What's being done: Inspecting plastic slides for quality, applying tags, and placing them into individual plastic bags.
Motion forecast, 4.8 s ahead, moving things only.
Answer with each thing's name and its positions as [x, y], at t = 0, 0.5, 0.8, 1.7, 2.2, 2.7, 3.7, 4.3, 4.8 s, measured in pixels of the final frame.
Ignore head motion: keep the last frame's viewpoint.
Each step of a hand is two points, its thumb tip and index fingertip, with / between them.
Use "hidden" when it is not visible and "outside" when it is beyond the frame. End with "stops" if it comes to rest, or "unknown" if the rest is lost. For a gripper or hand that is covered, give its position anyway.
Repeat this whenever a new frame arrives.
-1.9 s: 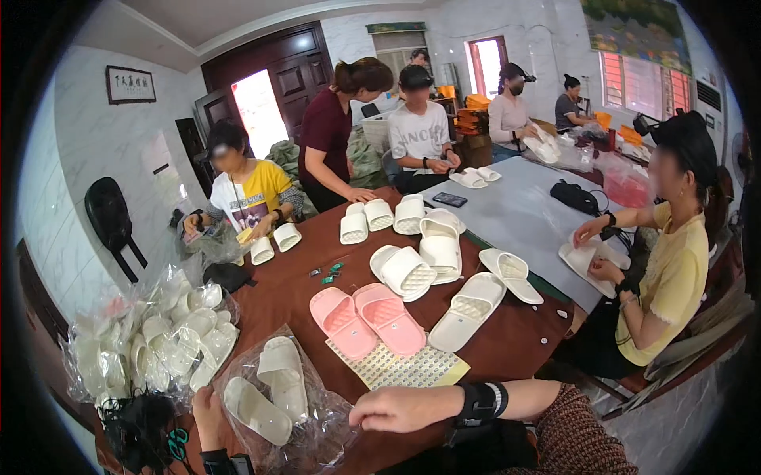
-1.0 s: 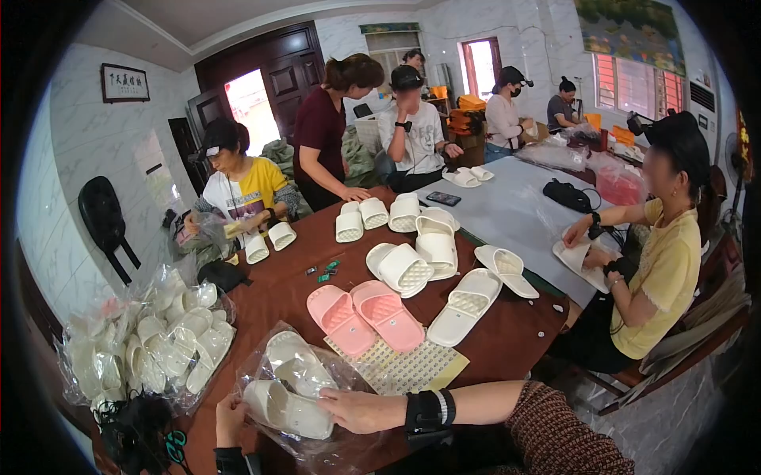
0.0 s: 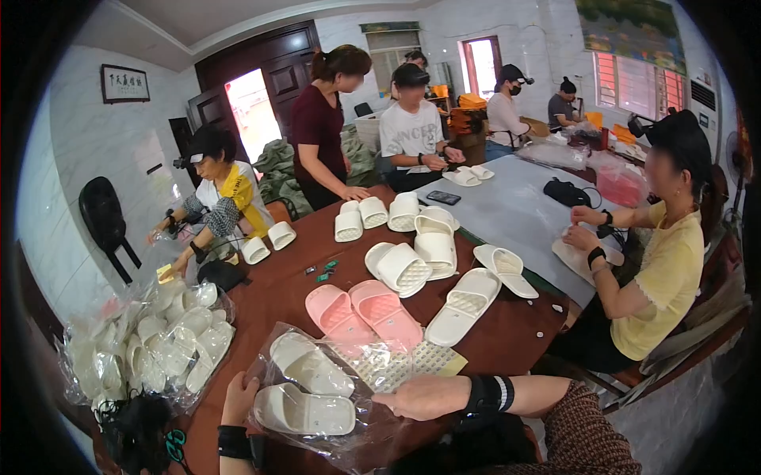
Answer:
white slide, size 40 sticker: [304, 411] [331, 422] [332, 422] [348, 439] [350, 446] [344, 443] [364, 408] [417, 342] [392, 380]
white slide, size 41 sticker: [310, 365] [314, 375] [316, 375] [319, 383] [316, 382] [322, 394] [345, 366] [415, 284] [369, 329]
clear plastic bag: [327, 398] [338, 400] [341, 396] [346, 415] [346, 417] [344, 413] [304, 397] [275, 386] [254, 391]
left hand: [253, 379]/[253, 379] [268, 389]/[271, 392] [263, 388]/[267, 391] [274, 394]/[279, 389] [278, 393]/[283, 379] [260, 377]/[266, 373] [220, 370]/[225, 377] [203, 395]/[196, 388] [220, 401]/[207, 393]
right hand: [397, 414]/[388, 402] [376, 398]/[366, 378] [374, 380]/[369, 367] [349, 413]/[337, 383] [330, 414]/[317, 380] [363, 422]/[331, 398] [379, 401]/[355, 378] [422, 323]/[414, 300] [389, 363]/[372, 337]

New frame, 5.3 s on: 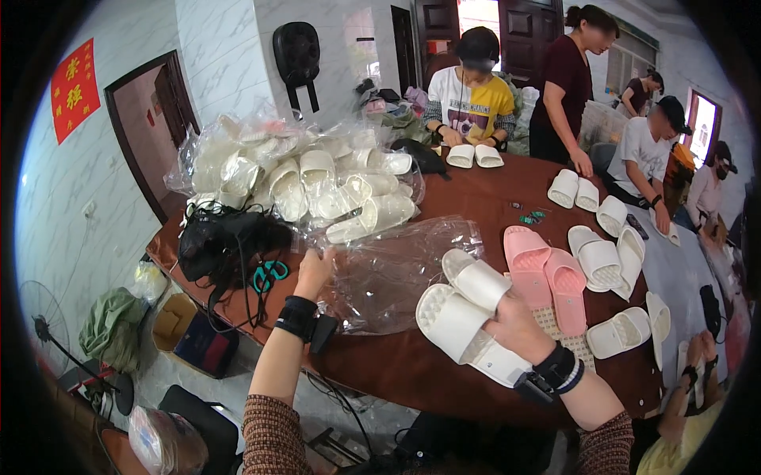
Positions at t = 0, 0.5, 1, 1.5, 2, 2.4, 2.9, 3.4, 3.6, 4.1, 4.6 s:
white slide, size 40 sticker: [468, 335] [456, 313] [439, 323] [439, 327] [437, 327] [435, 325] [434, 316] [488, 316] [521, 318] [522, 322] [498, 317]
white slide, size 41 sticker: [480, 281] [467, 253] [447, 266] [448, 269] [447, 270] [447, 271] [451, 266] [513, 260] [552, 261] [570, 279] [569, 290]
clear plastic bag: [398, 275] [398, 275] [398, 275] [398, 275] [398, 275] [398, 275] [394, 299] [390, 283] [387, 275] [409, 292] [409, 292]
bagged pair of white slides: [366, 209] [366, 209] [367, 214] [366, 210] [382, 200] [389, 209] [391, 233] stops
left hand: [334, 250]/[322, 258] [345, 264]/[344, 249] [328, 258]/[326, 250] [321, 222]/[319, 228] [322, 193]/[329, 194] [327, 190]/[332, 188] [375, 308]/[381, 284] [354, 297]/[356, 284] [336, 282]/[330, 279] [399, 309]/[397, 273] [500, 345]/[512, 318]
right hand: [482, 318]/[477, 287] [465, 289]/[461, 259] [453, 295]/[453, 277] [457, 300]/[450, 286] [456, 299]/[452, 289] [453, 300]/[451, 291] [455, 291]/[453, 285] [518, 291]/[517, 283] [547, 296]/[546, 275] [560, 312]/[558, 286] [553, 319]/[561, 298]

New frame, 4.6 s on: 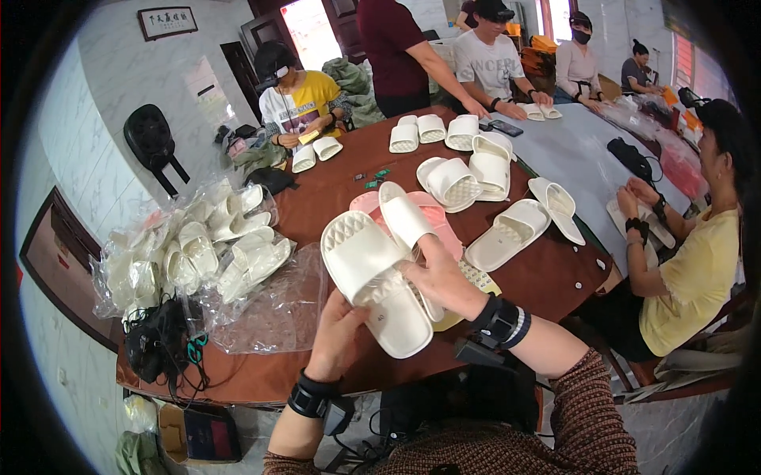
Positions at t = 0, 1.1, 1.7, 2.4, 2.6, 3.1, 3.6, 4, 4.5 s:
white slide, size 40 sticker: [375, 283] [342, 285] stops
white slide, size 41 sticker: [408, 228] [407, 276] [396, 254] [390, 255] stops
left hand: [368, 308]/[368, 280] [400, 327]/[405, 307] [384, 278]/[385, 260] [393, 293]/[394, 277] stops
right hand: [405, 262]/[406, 239] [416, 266]/[409, 265] [415, 250]/[409, 245] [412, 269]/[398, 257] [413, 268]/[400, 258] [412, 268]/[394, 257] stops

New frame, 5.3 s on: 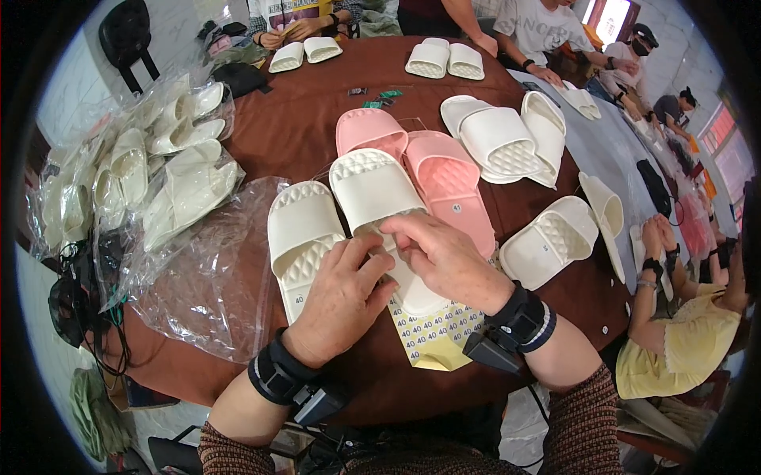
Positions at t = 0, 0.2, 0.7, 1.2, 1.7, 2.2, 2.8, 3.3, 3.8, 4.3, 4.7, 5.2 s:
right hand: [413, 249]/[391, 228] [410, 249]/[389, 230] [413, 244]/[395, 228] [412, 248]/[394, 233] [410, 249]/[398, 232] [411, 245]/[398, 234] [410, 245]/[401, 231] [413, 245]/[403, 232] [430, 242]/[425, 229] [429, 253]/[425, 241] [426, 255]/[421, 243] [423, 251]/[417, 234]

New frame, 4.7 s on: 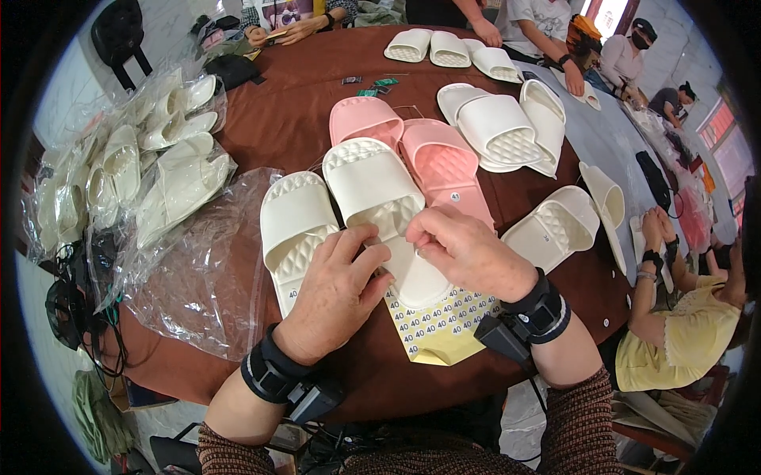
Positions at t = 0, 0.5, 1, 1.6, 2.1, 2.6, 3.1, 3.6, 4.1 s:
white slide, size 40 sticker: [297, 237] [297, 237] [297, 237] [297, 237] [304, 260] [308, 266] [315, 262] [312, 252] [317, 249]
white slide, size 41 sticker: [382, 221] [380, 221] [382, 221] [383, 220] [382, 221] [380, 238] [384, 230] [392, 220] [378, 221]
right hand: [424, 245]/[418, 234] [421, 242]/[415, 224] [418, 232]/[417, 216] [426, 214]/[424, 201] [424, 219]/[419, 186] [414, 225]/[413, 194] [417, 209]/[422, 178] [424, 212]/[398, 191] [414, 223]/[384, 199]

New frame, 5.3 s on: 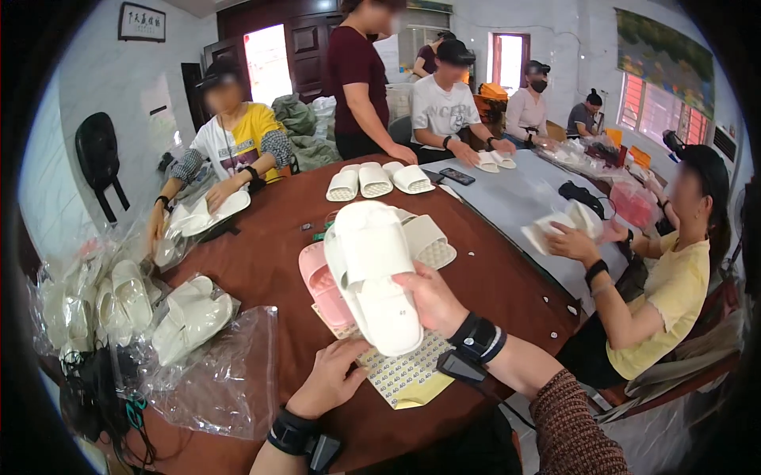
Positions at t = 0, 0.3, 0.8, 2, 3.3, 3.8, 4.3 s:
white slide, size 40 sticker: [342, 275] [395, 245] [475, 262] [490, 274] stops
white slide, size 41 sticker: [378, 278] [436, 243] [491, 260] stops
bagged pair of white slides: [191, 318] [191, 318] [191, 318] [191, 318] [196, 310] [185, 307] [181, 300]
left hand: [360, 369]/[363, 345] [368, 373]/[372, 353] [374, 369]/[376, 353] [361, 376]/[367, 357] [190, 347]/[172, 317] [169, 327]/[169, 330] [138, 307]/[143, 310]
right hand: [392, 277]/[379, 260] [453, 242]/[441, 230] [500, 259]/[499, 246] [369, 305]/[358, 289] [363, 307]/[356, 295] [369, 307]/[360, 296] [378, 305]/[368, 296]

